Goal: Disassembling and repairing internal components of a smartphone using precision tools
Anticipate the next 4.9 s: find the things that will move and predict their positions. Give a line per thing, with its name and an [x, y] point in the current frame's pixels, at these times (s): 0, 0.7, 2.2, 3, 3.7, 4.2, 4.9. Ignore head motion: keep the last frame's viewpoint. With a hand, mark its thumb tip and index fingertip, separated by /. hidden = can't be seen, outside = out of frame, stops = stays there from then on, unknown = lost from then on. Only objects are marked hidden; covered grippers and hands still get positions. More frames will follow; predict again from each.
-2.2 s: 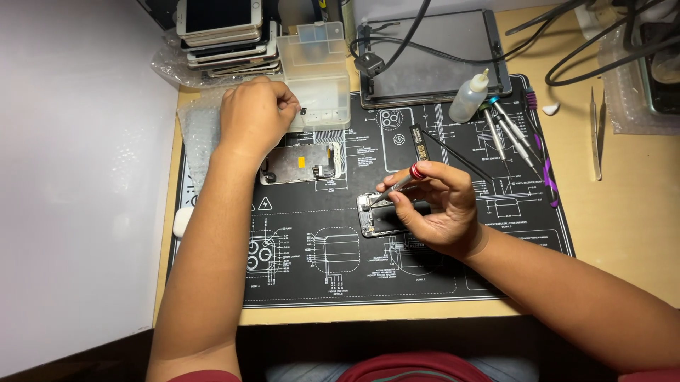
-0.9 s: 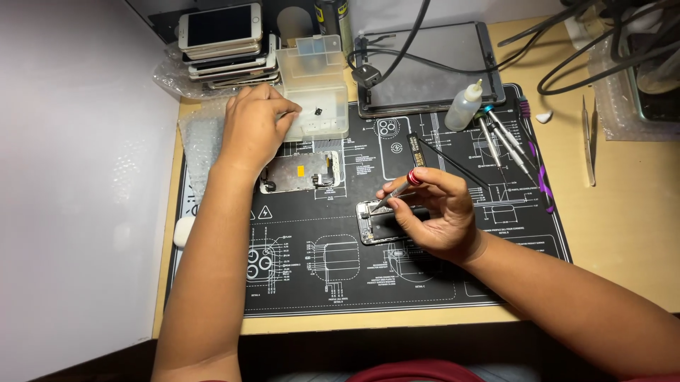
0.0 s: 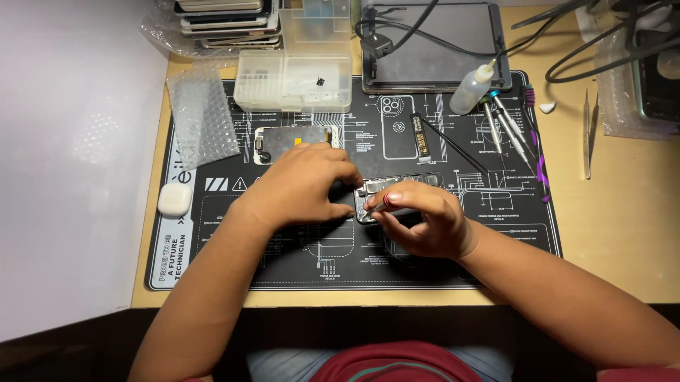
red-capped precision screwdriver: [379, 204] [370, 212] [364, 209] [359, 214] [364, 211] stops
opened smartphone body: [395, 194] [391, 192] [369, 191] [369, 191] [378, 194] [382, 193] [385, 198]
left hand: [350, 215]/[348, 188] [354, 223]/[360, 181] [358, 217]/[367, 214] [359, 228]/[353, 216] [347, 213]/[351, 206] [349, 217]/[352, 212] [348, 215]/[344, 212]
right hand: [373, 212]/[391, 195] [365, 217]/[371, 207] [358, 216]/[358, 212] [355, 218]/[353, 214] [364, 212]/[367, 208] [362, 217]/[372, 203] [364, 213]/[371, 194]

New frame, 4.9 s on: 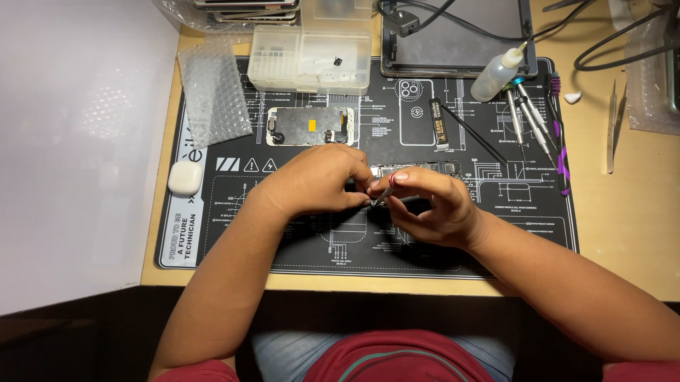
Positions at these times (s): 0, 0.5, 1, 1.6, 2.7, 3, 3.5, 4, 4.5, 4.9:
red-capped precision screwdriver: [387, 191] [402, 178] [411, 170] [409, 170] [422, 163] [423, 162] [429, 158] [430, 158] [432, 157] [436, 154]
bubble wrap pouch: [214, 94] [214, 94] [214, 94] [214, 94] [214, 94] [214, 94] [214, 94] [214, 94] [214, 94] [222, 61]
left hand: [364, 200]/[360, 197] [367, 201]/[365, 197] [369, 203]/[368, 199] [371, 204]/[366, 199] [373, 199]/[364, 195] [363, 189]/[355, 183] [311, 104]/[319, 93] [305, 58]/[309, 46] [298, 50]/[305, 47] [250, 103]/[204, 87]
right hand: [384, 198]/[395, 178] [397, 188]/[422, 157] [407, 180]/[438, 146] [405, 180]/[436, 145] [415, 176]/[449, 141] [417, 174]/[451, 138] [421, 171]/[456, 135] [421, 171]/[455, 136] [422, 170]/[454, 134] [427, 166]/[463, 129]

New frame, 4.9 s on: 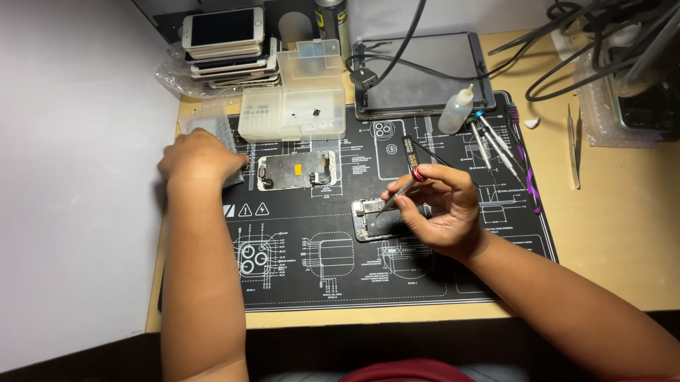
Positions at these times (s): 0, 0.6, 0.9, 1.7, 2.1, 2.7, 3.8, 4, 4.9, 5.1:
red-capped precision screwdriver: [402, 190] [408, 184] [406, 181] [416, 177] [418, 176] [412, 180] [423, 192] [426, 177] [412, 181] [412, 183]
opened smartphone body: [391, 220] [391, 220] [391, 220] [391, 220] [391, 220] [392, 219] [395, 207] [386, 188] [378, 188] [376, 186]
bubble wrap pouch: [209, 129] [202, 150] stops
left hand: [241, 157]/[201, 146] [342, 183]/[345, 177] [375, 210]/[367, 200] [288, 120]/[283, 122] [285, 118]/[283, 121] [349, 239]/[346, 191] [362, 224]/[375, 149] [363, 189]/[348, 118] [354, 165]/[350, 155] [356, 162]/[356, 154]
right hand: [397, 201]/[421, 167] [402, 195]/[432, 164] [400, 191]/[431, 161] [406, 188]/[443, 156] [410, 185]/[446, 155] [416, 186]/[406, 161] [417, 191]/[416, 194] [416, 175]/[407, 182] [396, 195]/[392, 183] [396, 193]/[392, 183]

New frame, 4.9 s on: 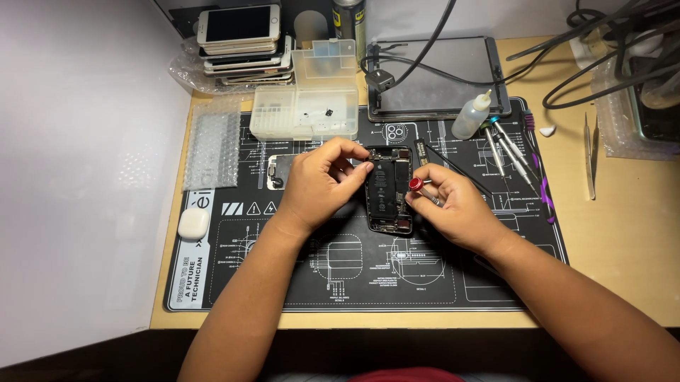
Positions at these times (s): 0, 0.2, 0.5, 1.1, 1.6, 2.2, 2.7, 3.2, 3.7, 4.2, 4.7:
red-capped precision screwdriver: [425, 185] [425, 186] [429, 191] [432, 189] [431, 191] [420, 203] [406, 208] [417, 212] [429, 192] [459, 160] [459, 156]
opened smartphone body: [389, 190] [386, 189] [388, 188] [395, 213] [399, 216] [400, 231] [397, 237] [392, 239] [395, 233] [394, 233] [397, 228]
black spudger: [455, 167] [455, 167] [455, 167] [455, 167] [455, 167] [455, 167] [455, 167] [455, 167] [455, 167] [455, 167] [438, 170]
left hand: [367, 166]/[364, 156] [370, 163]/[370, 155] [371, 165]/[375, 159] [369, 168]/[375, 153] [366, 187]/[371, 181] [360, 204]/[366, 201] [358, 216]/[368, 209] [350, 231]/[361, 221] [382, 227]/[385, 219] [375, 241]/[378, 222] [378, 229]/[381, 216]
right hand: [408, 198]/[404, 186] [408, 196]/[404, 186] [408, 196]/[404, 187] [410, 187]/[398, 197] [411, 186]/[403, 198] [412, 210]/[399, 210] [407, 208]/[397, 209] [414, 219]/[414, 223] [424, 193]/[420, 198] [471, 164]/[467, 147] [458, 182]/[465, 172]

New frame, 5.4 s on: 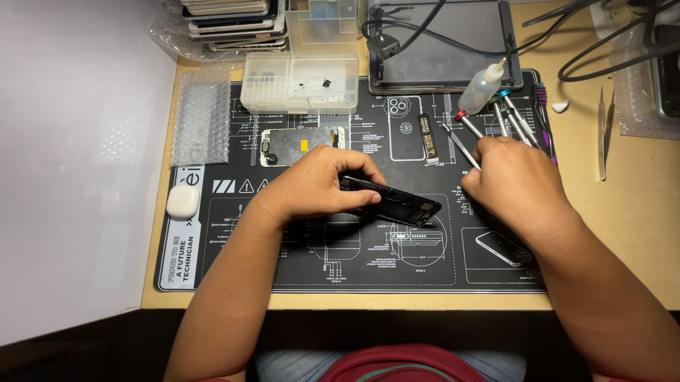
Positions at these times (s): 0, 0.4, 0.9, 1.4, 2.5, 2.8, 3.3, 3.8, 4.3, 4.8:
opened smartphone body: [393, 202] [401, 200] [404, 201] [404, 200] [409, 202] [406, 200] [401, 198] [398, 199] [403, 202] [405, 202]
black spudger: [464, 152] [467, 146] [472, 150] [467, 154] [472, 152] [474, 151] [456, 178] [453, 203] [471, 161] [474, 163]
left hand: [375, 198]/[381, 191] [390, 194]/[395, 183] [393, 198]/[392, 182] [392, 196]/[388, 185] [400, 197]/[393, 183] [395, 193]/[386, 179] [391, 182]/[384, 171] [390, 183]/[383, 171] [395, 195]/[388, 179] [395, 197]/[388, 180]
right hand: [481, 176]/[490, 168] [450, 158]/[452, 129] [432, 169]/[439, 160] [426, 174]/[432, 164] [428, 179]/[432, 168] [432, 170]/[436, 160] [426, 178]/[436, 173] [415, 188]/[417, 191] [429, 173]/[435, 168] [431, 176]/[440, 169]

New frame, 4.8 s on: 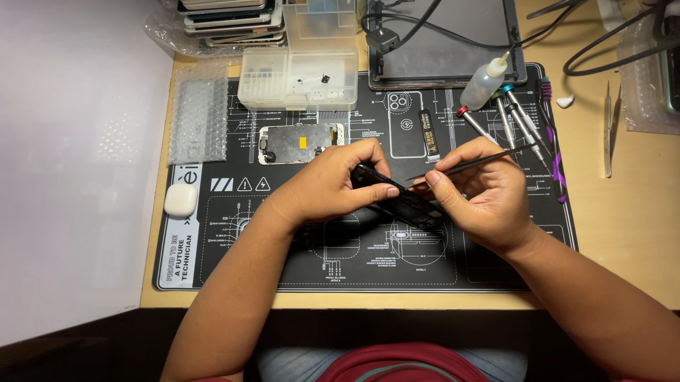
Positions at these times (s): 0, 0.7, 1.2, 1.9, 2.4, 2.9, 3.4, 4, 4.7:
black spudger: [471, 162] [473, 160] [474, 163] [471, 158] [476, 159] [475, 168] [473, 158] [449, 186] [445, 188]
left hand: [392, 197]/[385, 179] [400, 195]/[387, 183] [401, 202]/[387, 187] [393, 194]/[386, 179] [402, 194]/[396, 180] [400, 197]/[392, 185] [399, 196]/[391, 181] [380, 183]/[377, 171] [374, 187]/[376, 175]
right hand: [428, 175]/[438, 168] [432, 177]/[446, 160] [426, 185]/[438, 181] [422, 172]/[432, 167] [429, 179]/[447, 157] [441, 172]/[437, 176] [440, 164]/[431, 169] [417, 185]/[414, 179] [416, 184]/[411, 180]

